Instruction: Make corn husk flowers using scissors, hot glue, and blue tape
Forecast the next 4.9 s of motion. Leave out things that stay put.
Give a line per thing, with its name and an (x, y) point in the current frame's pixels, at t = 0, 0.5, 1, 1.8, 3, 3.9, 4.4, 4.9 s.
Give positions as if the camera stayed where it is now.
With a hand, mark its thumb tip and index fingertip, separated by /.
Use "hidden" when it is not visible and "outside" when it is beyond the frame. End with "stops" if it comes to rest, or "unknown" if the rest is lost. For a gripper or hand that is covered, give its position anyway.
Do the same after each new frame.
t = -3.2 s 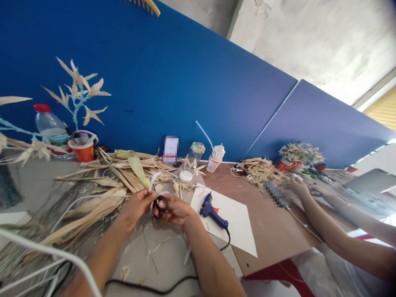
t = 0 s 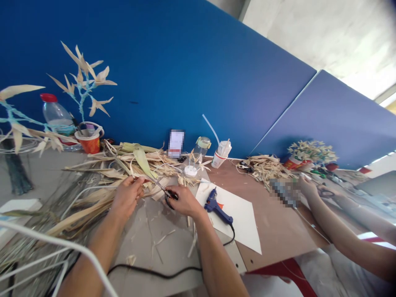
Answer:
black-handled scissors: (167, 192) (166, 193) (167, 193) (163, 195) (164, 195) (165, 201) stops
right hand: (168, 199)/(162, 195) (168, 199)/(161, 193) (169, 199)/(161, 195) (162, 203)/(160, 196) (165, 200)/(161, 197) (168, 208)/(165, 206) stops

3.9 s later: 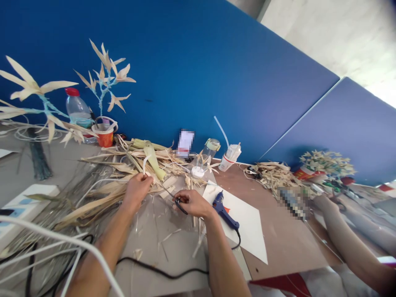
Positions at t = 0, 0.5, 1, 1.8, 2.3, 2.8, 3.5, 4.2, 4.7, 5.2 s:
corn husk flower petals: (145, 164) (147, 164) (149, 164) (151, 164) (163, 170) (170, 172) (169, 172) (128, 157) (128, 147) (58, 65)
right hand: (175, 206)/(173, 203) (176, 207)/(172, 204) (177, 208)/(173, 203) (178, 200)/(176, 192) (177, 193)/(174, 186) (178, 186)/(174, 181) (184, 182)/(180, 179) (172, 195)/(170, 197) (158, 220)/(149, 221) (187, 193)/(183, 193)

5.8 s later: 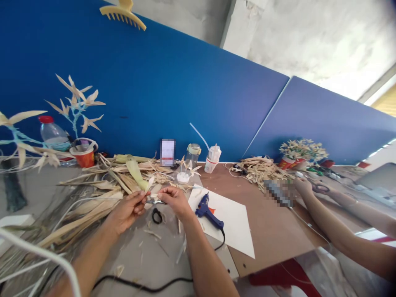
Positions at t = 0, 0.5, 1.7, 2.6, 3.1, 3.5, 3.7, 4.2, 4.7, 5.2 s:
corn husk flower petals: (150, 184) (155, 189) (150, 188) (145, 189) (143, 189) (142, 188) (142, 189) (146, 189) (147, 189) (138, 185)
narrow corn husk strip: hidden hidden hidden hidden hidden (180, 184) (170, 182) (159, 194) (157, 195) (164, 191)
right hand: (157, 196)/(158, 197) (160, 197)/(156, 199) (160, 193)/(163, 199) (166, 189)/(164, 192) (181, 198)/(180, 194) (180, 191)/(179, 186) (170, 190)/(168, 190) (154, 196)/(155, 210) (158, 195)/(162, 207) (173, 181)/(165, 198)

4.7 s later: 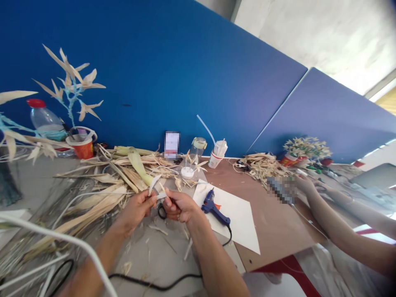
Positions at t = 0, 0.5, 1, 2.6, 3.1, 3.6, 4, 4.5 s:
corn husk flower petals: (153, 184) (143, 180) (149, 184) (151, 184) (154, 184) (159, 187) stops
left hand: (160, 196)/(156, 200) (152, 190)/(147, 196) (160, 193)/(155, 201) (160, 195)/(158, 197) (156, 194)/(157, 194) (158, 198)/(153, 196) (157, 197)/(155, 192) (158, 198)/(155, 197)
right hand: (163, 190)/(169, 203) (179, 176)/(171, 194) (158, 187)/(158, 205) (160, 193)/(163, 196) (166, 189)/(167, 192) (165, 189)/(167, 194) stops

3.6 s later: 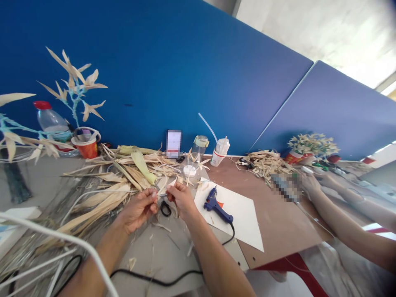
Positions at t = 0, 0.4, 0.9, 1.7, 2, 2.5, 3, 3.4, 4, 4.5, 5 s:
blue hot glue gun: (215, 205) (215, 205) (215, 205) (215, 205) (215, 205) (215, 205) (215, 205) (215, 205) (213, 202) (233, 191) (171, 193)
corn husk flower petals: (161, 185) (162, 185) (163, 185) (162, 186) (162, 186) (150, 179) (153, 179) (153, 180) (152, 180) (152, 180) (148, 178)
left hand: (161, 196)/(156, 194) (160, 195)/(158, 190) (161, 196)/(158, 195) (162, 198)/(158, 197) (162, 198)/(158, 196) (148, 191)/(142, 191) (152, 193)/(147, 191) (152, 192)/(147, 191) (152, 193)/(147, 191) (152, 193)/(146, 191) (150, 192)/(143, 191)
right hand: (167, 187)/(170, 192) (165, 187)/(168, 192) (165, 188)/(167, 192) (164, 189)/(166, 195) (163, 188)/(165, 195) (181, 179)/(181, 180) (188, 179)/(187, 179) (182, 179)/(180, 178) (219, 210)/(215, 203) (226, 195)/(225, 190) (169, 203)/(165, 204)

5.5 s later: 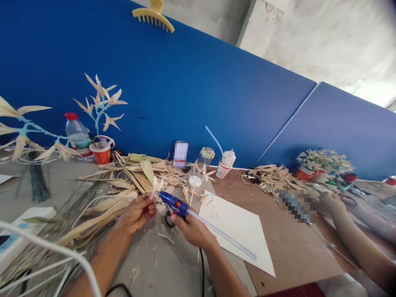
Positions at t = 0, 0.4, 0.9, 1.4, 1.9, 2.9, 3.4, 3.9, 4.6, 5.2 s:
blue hot glue gun: (176, 205) (176, 205) (175, 206) (175, 207) (177, 205) (176, 207) (188, 200) (218, 214) (220, 222) (220, 222)
corn husk flower petals: (157, 186) (157, 186) (155, 186) (155, 186) (156, 185) (156, 186) (156, 186) (158, 188) (162, 190) (164, 190)
left hand: (157, 198)/(151, 197) (157, 198)/(151, 197) (156, 197)/(150, 196) (156, 198)/(150, 196) (156, 198)/(151, 197) (156, 198)/(151, 197) (156, 199)/(151, 197) (158, 201)/(153, 198) (161, 201)/(156, 199) (164, 202)/(158, 202)
right hand: (172, 216)/(174, 218) (173, 216)/(172, 219) (173, 217)/(172, 217) (173, 217)/(171, 217) (174, 216)/(172, 218) (174, 217)/(175, 222) (183, 209)/(181, 211) (219, 222)/(221, 216) (160, 198)/(161, 198) (158, 199)/(164, 202)

